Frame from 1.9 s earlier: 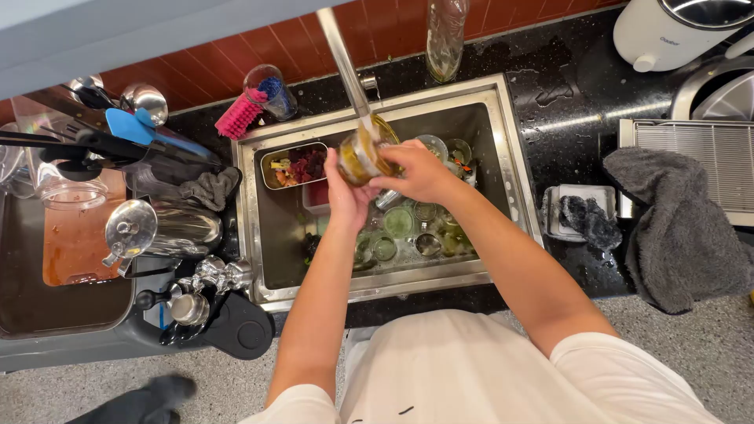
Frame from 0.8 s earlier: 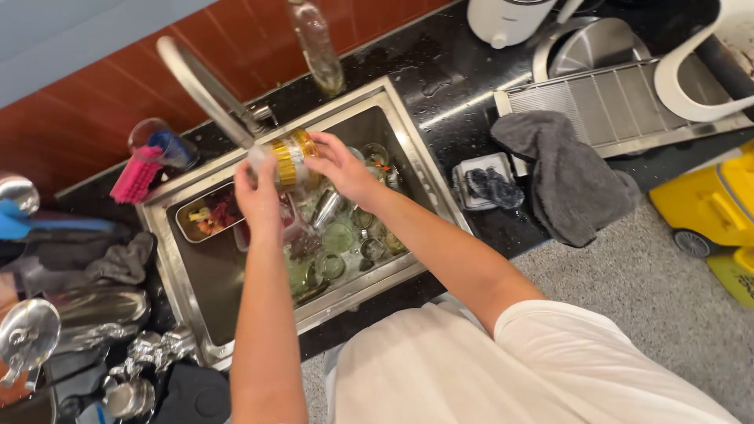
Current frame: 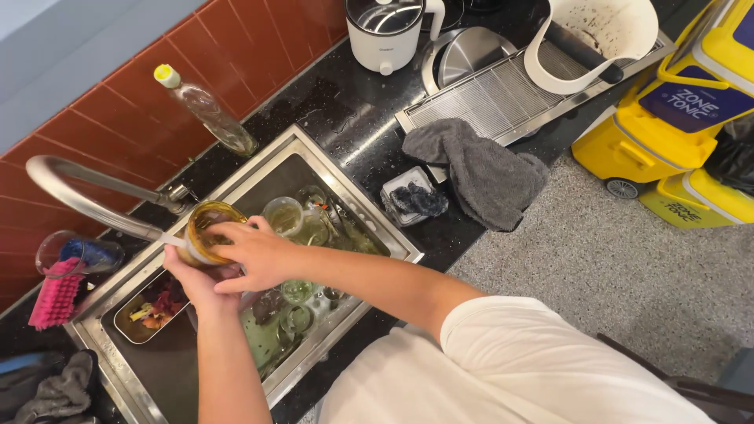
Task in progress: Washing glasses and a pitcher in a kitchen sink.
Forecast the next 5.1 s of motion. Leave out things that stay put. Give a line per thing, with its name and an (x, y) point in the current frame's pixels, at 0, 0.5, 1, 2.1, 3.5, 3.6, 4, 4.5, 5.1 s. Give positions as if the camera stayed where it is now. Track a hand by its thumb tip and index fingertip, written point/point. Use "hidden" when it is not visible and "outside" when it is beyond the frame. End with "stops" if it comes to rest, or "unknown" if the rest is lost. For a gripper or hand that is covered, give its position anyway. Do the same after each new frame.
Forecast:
amber glass jar: (214, 236) (215, 238) (185, 250) (206, 238) (193, 335) (104, 402) outside outside outside
left hand: (165, 245)/(201, 226) (167, 247)/(201, 228) (138, 278)/(170, 240) (231, 253)/(156, 230) (202, 344)/(145, 347) (101, 415)/outside outside outside unknown
right hand: (224, 292)/(216, 260) (219, 300)/(202, 260) (232, 285)/(212, 258) (318, 273)/(315, 268) (326, 267)/(326, 268) (328, 262)/(329, 263) (342, 246)/(343, 246) (330, 271)/(338, 262) (298, 279)/(300, 272)

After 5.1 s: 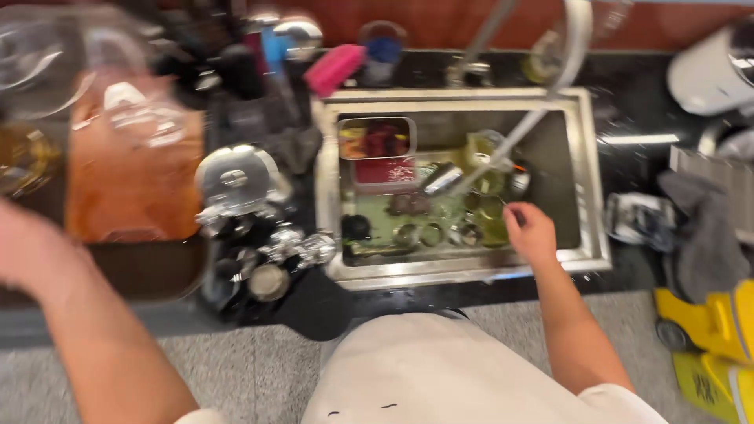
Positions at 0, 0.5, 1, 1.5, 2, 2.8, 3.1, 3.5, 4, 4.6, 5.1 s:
large gray cloth: (707, 241) (700, 235) outside (500, 137) (482, 132) (497, 152) (497, 160) (495, 175) (482, 167) (500, 165) (494, 186)
right hand: (508, 212)/(510, 208) (712, 238)/outside outside (557, 149)/(578, 118) (539, 149)/(537, 126) (507, 136)/(516, 109) (496, 169)/(484, 157) (498, 164)/(486, 145) (488, 173)/(488, 162) (506, 170)/(513, 108) (482, 192)/(469, 182)

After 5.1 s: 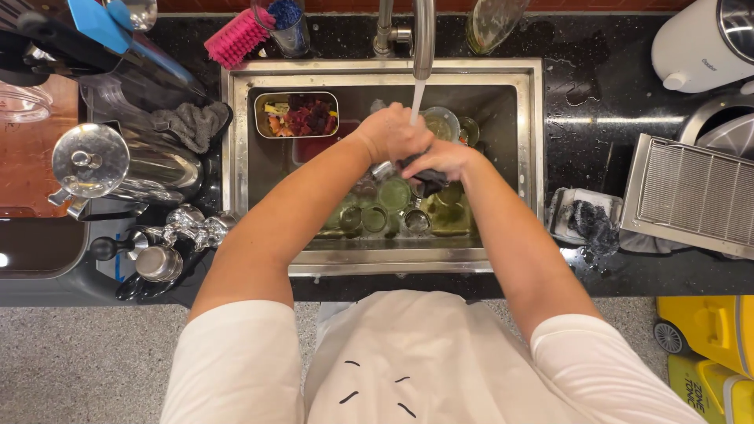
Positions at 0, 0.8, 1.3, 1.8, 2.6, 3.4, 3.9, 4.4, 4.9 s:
large gray cloth: (422, 167) (410, 126) (419, 145) (417, 175) (402, 152) (405, 161) (412, 149) (412, 150) (405, 150)
left hand: (417, 145)/(417, 139) (415, 160)/(406, 126) (412, 158)/(409, 124) (399, 155)/(417, 141) (394, 173)/(400, 154) (402, 151)/(406, 147) (401, 159)/(408, 135) (409, 154)/(414, 146) (403, 157)/(400, 145)
right hand: (407, 174)/(400, 162) (408, 135)/(424, 105) (448, 127)/(421, 119) (399, 184)/(401, 181) (400, 165)/(407, 148) (394, 173)/(390, 163) (414, 157)/(421, 149) (420, 148)/(421, 139) (410, 168)/(405, 139)

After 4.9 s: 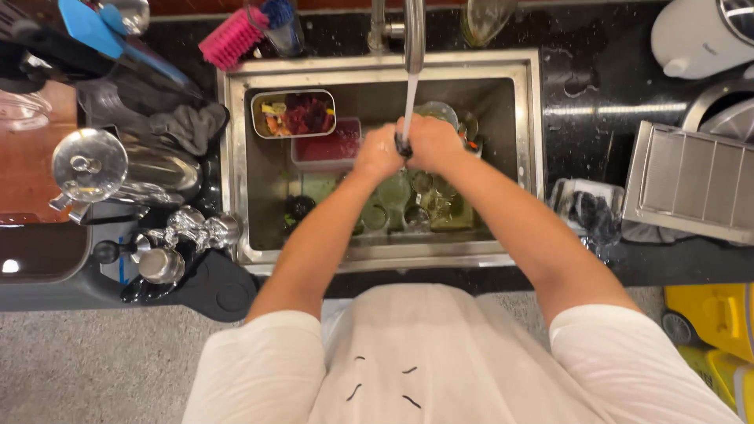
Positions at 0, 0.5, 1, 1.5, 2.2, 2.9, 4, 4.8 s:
large gray cloth: (403, 145) (412, 147) (407, 149) (412, 141) (363, 153) (362, 176) (427, 201) (460, 194)
clear dish soap bottle with yellow cap: (489, 20) (489, 20) (489, 20) (489, 20) (489, 20) (556, 59) (549, 141) (622, 128)
left hand: (402, 152)/(398, 140) (409, 130)/(404, 128) (396, 162)/(400, 152) (415, 129)/(392, 118) (361, 181)/(350, 144) (352, 170)/(328, 142) (397, 169)/(409, 167) (434, 154)/(445, 153)
right hand: (409, 162)/(403, 133) (403, 165)/(403, 156) (410, 156)/(413, 148) (412, 162)/(420, 138) (494, 34)/(532, 4) (576, 34)/(579, 31) (486, 170)/(489, 169) (550, 172)/(548, 161)

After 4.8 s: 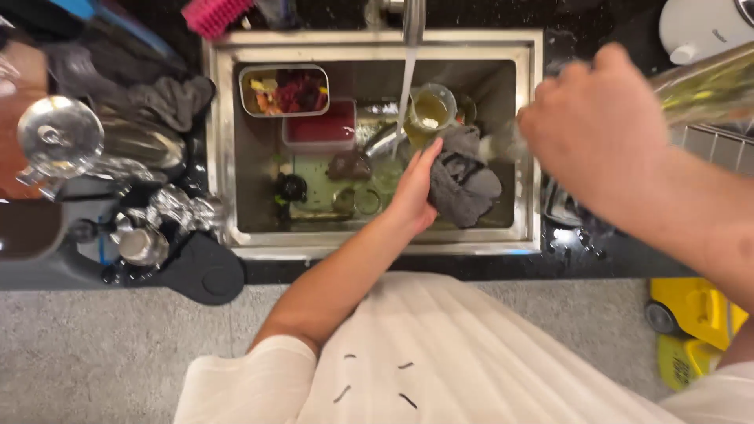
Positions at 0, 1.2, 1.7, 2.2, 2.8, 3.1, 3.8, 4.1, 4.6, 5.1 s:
large gray cloth: (462, 179) (433, 181) (438, 176) (449, 180) (473, 174) (473, 167) (449, 141) (451, 138) (434, 156) (446, 166)
clear dish soap bottle with yellow cap: (642, 108) hidden hidden hidden hidden hidden (522, 10) stops
black mesh scrubber: hidden hidden (595, 187) (604, 186) (514, 133) (517, 106) (489, 176) (472, 166) (603, 175) (602, 199)
left hand: (437, 135)/(447, 135) (417, 160)/(419, 157) (424, 151)/(423, 147) (438, 153)/(439, 149) (445, 136)/(464, 134) (447, 130)/(466, 129) (416, 121)/(435, 117) (427, 122)/(451, 121) (400, 124)/(434, 123) (421, 135)/(435, 135)

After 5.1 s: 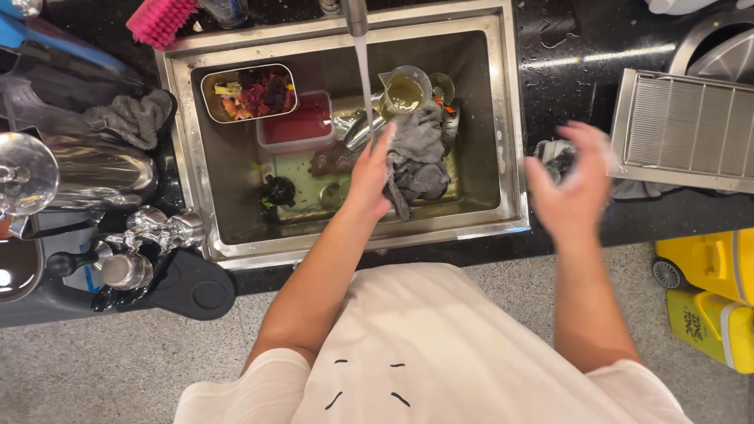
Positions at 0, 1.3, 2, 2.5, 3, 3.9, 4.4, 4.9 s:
large gray cloth: (417, 155) (414, 152) (393, 143) (380, 103) (360, 100) (384, 95) (375, 78) (369, 103)
left hand: (386, 126)/(403, 124) (396, 140)/(407, 127) (355, 120)/(388, 114) (380, 101)/(362, 94) (337, 85)/(342, 83) (298, 80)/(304, 82) (351, 38)/(350, 33) (363, 115)/(337, 65)
right hand: (526, 164)/(556, 133) (420, 122)/(416, 98) (418, 115)/(401, 104) (378, 105)/(388, 88) (355, 70)/(367, 70) (441, 54)/(447, 42) (408, 93)/(387, 83) (386, 110)/(380, 106)

